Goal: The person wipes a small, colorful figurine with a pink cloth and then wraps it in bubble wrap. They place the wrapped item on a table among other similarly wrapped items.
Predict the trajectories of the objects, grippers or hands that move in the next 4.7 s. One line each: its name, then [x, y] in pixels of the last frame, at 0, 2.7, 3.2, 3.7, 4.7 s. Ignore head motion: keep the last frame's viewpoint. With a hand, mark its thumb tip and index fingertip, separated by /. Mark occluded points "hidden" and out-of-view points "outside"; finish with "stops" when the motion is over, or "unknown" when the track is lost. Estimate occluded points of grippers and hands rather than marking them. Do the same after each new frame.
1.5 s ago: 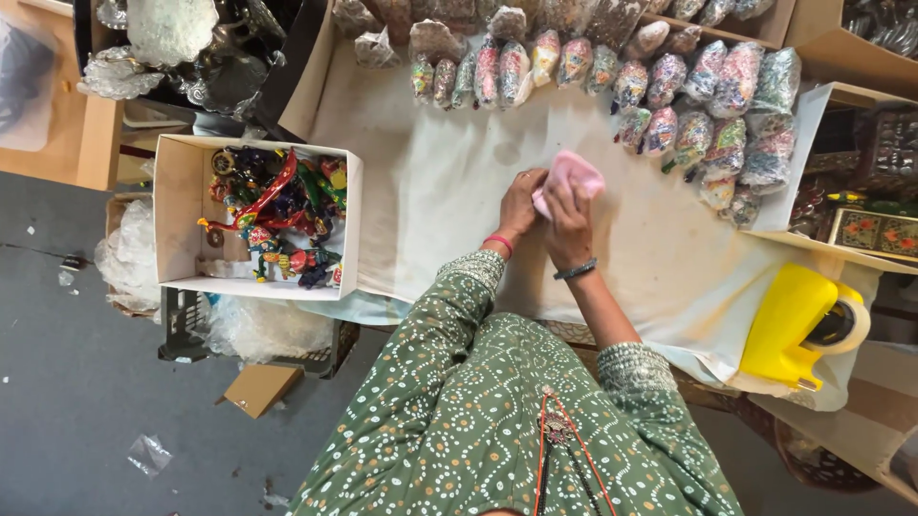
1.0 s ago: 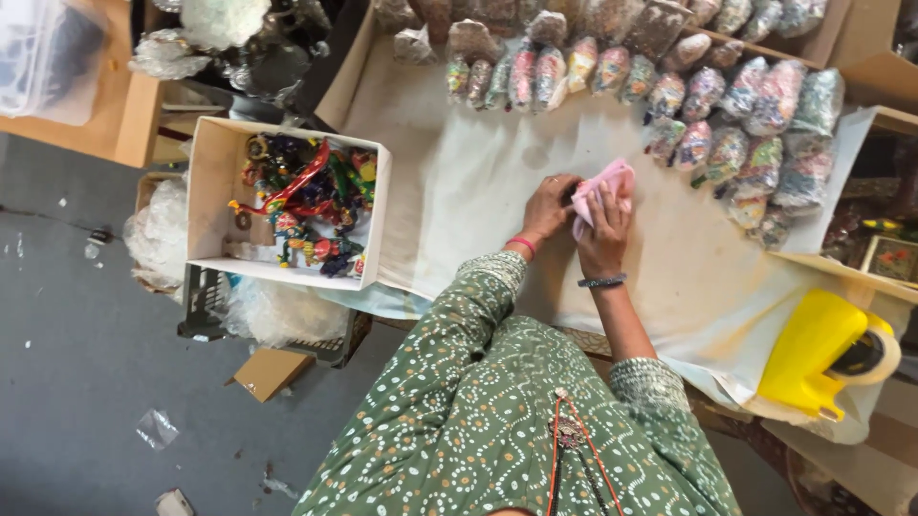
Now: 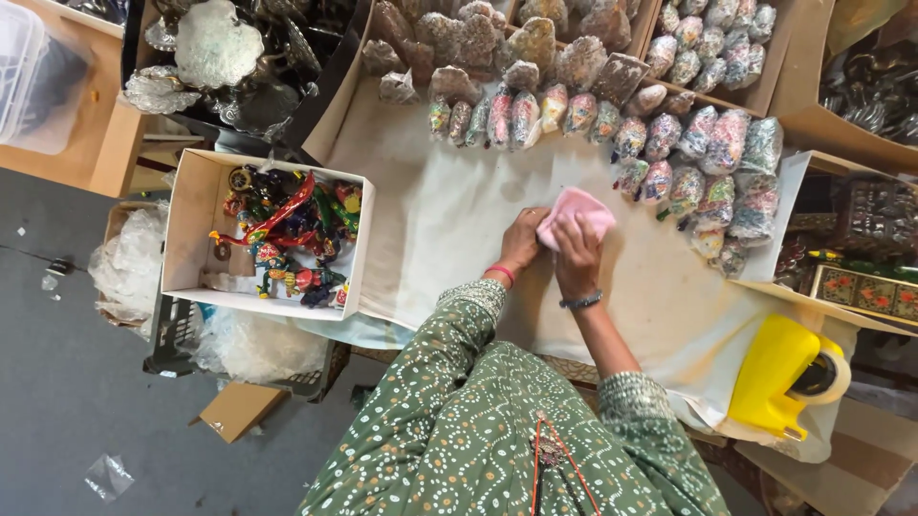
pink cloth: [578, 214] [632, 297] [637, 294] [622, 219] [574, 173]
small colorful figurine: hidden [589, 213] [589, 213] [550, 187] hidden
right hand: [560, 243]/[557, 222] [633, 291]/[636, 291] [645, 286]/[646, 287] [628, 216]/[633, 208] [549, 202]/[541, 180]

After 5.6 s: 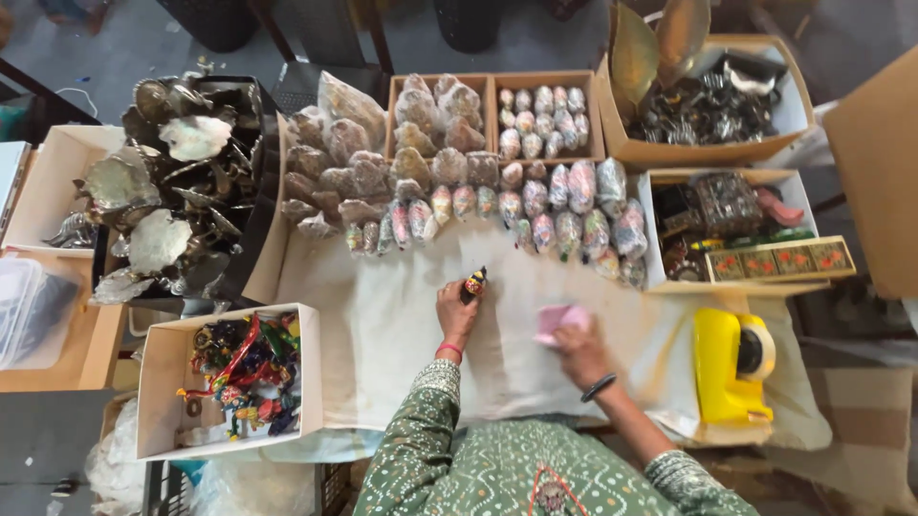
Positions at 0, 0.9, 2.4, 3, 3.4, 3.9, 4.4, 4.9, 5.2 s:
pink cloth: [561, 322] [608, 324] [591, 328] [598, 316] stops
large bubble wrap sheet: [258, 490] [258, 490] [258, 490] [258, 490] [258, 490] [258, 490] [258, 490] [251, 459] [245, 476]
left hand: [481, 294]/[468, 280] [446, 334]/[449, 326] [284, 374]/[284, 367] [325, 359]/[312, 353] [281, 399]/[274, 385] [239, 459]/[223, 467] [261, 451]/[226, 472] [234, 469]/[240, 470] [212, 489]/[212, 489]
right hand: [559, 347]/[552, 336] [601, 357]/[612, 339] [576, 339]/[580, 323] [608, 400]/[635, 384] [591, 374]/[601, 359] [542, 345]/[546, 328] [543, 329]/[542, 315] [547, 331]/[547, 317] [473, 326]/[472, 313]

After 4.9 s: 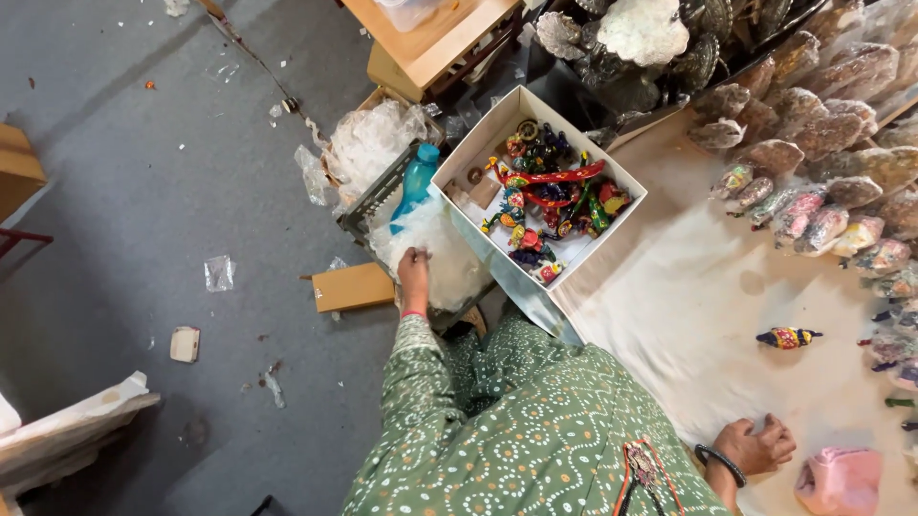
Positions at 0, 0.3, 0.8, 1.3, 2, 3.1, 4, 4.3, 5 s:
small bubble wrap piece: hidden hidden hidden hidden hidden [345, 290] [359, 309] [410, 256] [717, 353]
large bubble wrap sheet: [438, 254] [435, 266] [453, 259] [488, 270] [591, 265] [443, 236] [405, 263] stops
left hand: [423, 247]/[424, 252] [411, 251]/[410, 251] [446, 249]/[453, 240] [480, 287]/[441, 255] [432, 265]/[403, 247] [349, 303]/[341, 290] [358, 319]/[362, 312] [407, 275]/[417, 271] [729, 364]/[733, 315]
right hand: [750, 427]/[766, 419] [714, 365]/[728, 356] [472, 280]/[475, 241] [522, 241]/[516, 233] [698, 245]/[685, 232] [481, 301]/[454, 294] [424, 287]/[420, 269] [468, 282]/[466, 269] [758, 375]/[749, 369]

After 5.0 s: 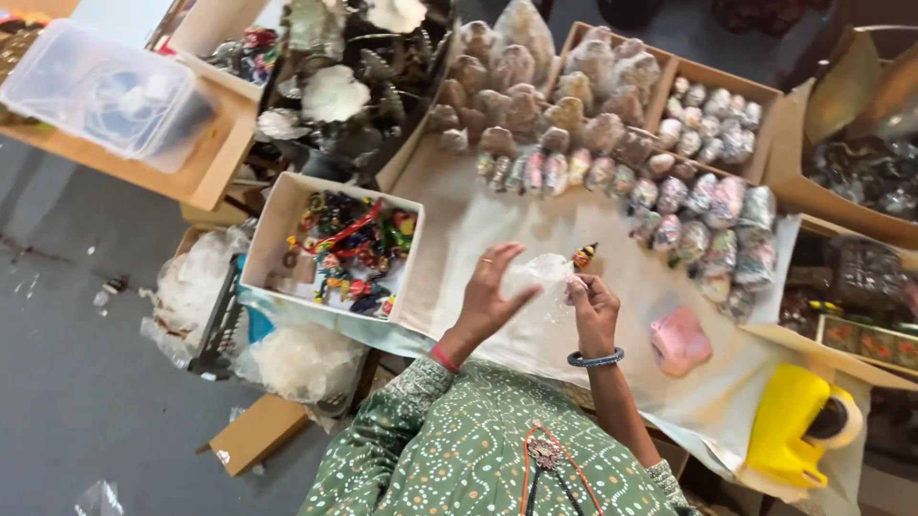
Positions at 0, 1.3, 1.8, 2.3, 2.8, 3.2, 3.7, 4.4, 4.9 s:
small bubble wrap piece: [542, 281] [551, 289] [566, 269] [563, 282] [574, 292] [574, 293] [571, 296] [597, 329] [641, 378]
left hand: [532, 283]/[516, 246] [540, 276]/[540, 283] [486, 245]/[475, 234] [554, 291]/[561, 284] [578, 295]/[576, 288] [577, 301]/[575, 297] [569, 305]/[566, 304] [597, 335]/[600, 323] [631, 381]/[645, 367]
right hand: [574, 281]/[569, 280] [574, 289]/[580, 276] [607, 282]/[604, 277] [588, 297]/[588, 292] [586, 305]/[590, 293] [580, 303]/[584, 299] [585, 306]/[588, 302] [602, 332]/[602, 329] [653, 364]/[660, 344]

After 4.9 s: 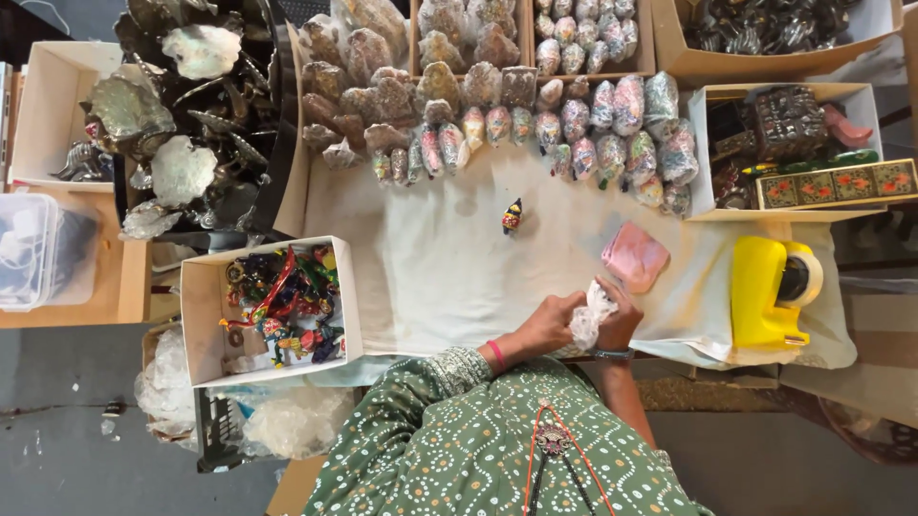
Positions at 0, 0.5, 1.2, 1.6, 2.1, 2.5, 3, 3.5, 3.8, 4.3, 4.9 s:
small bubble wrap piece: [590, 315] [570, 307] [526, 246] [541, 251] [539, 260] [526, 245] [522, 267] [519, 275] [509, 261] [510, 243] [506, 228]
left hand: [580, 324]/[587, 305] [577, 327]/[577, 322] [536, 258]/[542, 253] [538, 268]/[543, 270] [513, 243]/[514, 235] [508, 233]/[513, 238] [490, 243]/[480, 228] [481, 254]/[476, 253] [473, 238]/[471, 248] [466, 234]/[471, 241] [484, 260]/[486, 256]
right hand: [600, 296]/[599, 275] [746, 389]/[749, 396] [661, 405]/[673, 413] [558, 244]/[554, 248] [563, 239]/[561, 244] [536, 260]/[539, 248] [545, 260]/[539, 256] [548, 265]/[550, 253] [540, 262]/[541, 250] [536, 252]/[545, 226] [540, 224]/[528, 202]

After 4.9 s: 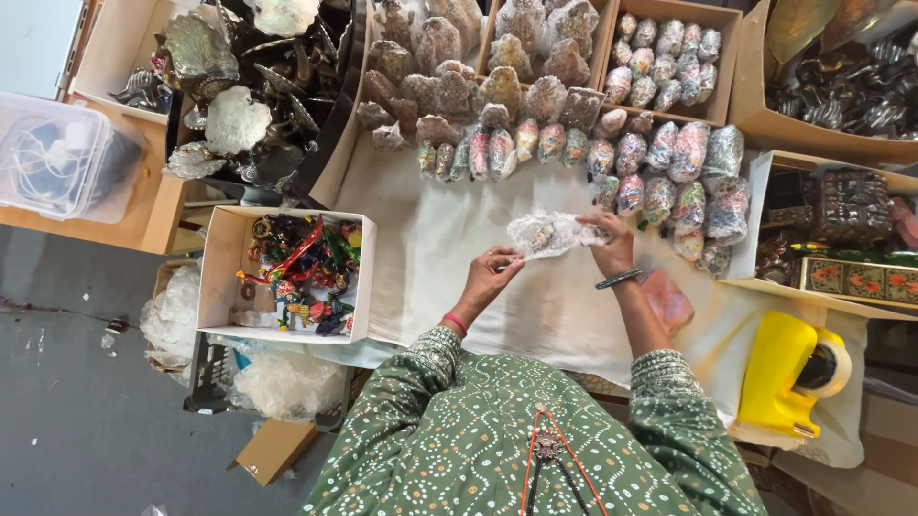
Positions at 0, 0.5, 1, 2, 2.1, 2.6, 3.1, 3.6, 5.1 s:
small colorful figurine: [541, 235] [541, 235] [541, 235] [541, 235] [541, 235] [545, 235] [541, 233] [537, 235] [528, 249]
small bubble wrap piece: [551, 235] [541, 238] [511, 240] [544, 234] [544, 237] [549, 229] [548, 231] [538, 241] [533, 246]
left hand: [522, 263]/[524, 259] [526, 273]/[525, 269] [533, 283]/[531, 271] [515, 275]/[514, 268] [503, 258]/[505, 248] [539, 248]/[543, 225] [536, 257]/[533, 229] stops
right hand: [585, 239]/[579, 215] [583, 249]/[562, 211] [538, 234]/[576, 204] [566, 221]/[565, 223] [567, 222]/[566, 227] [562, 231]/[562, 228] [576, 244]/[587, 234] [551, 246]/[540, 226] [532, 259]/[535, 254]

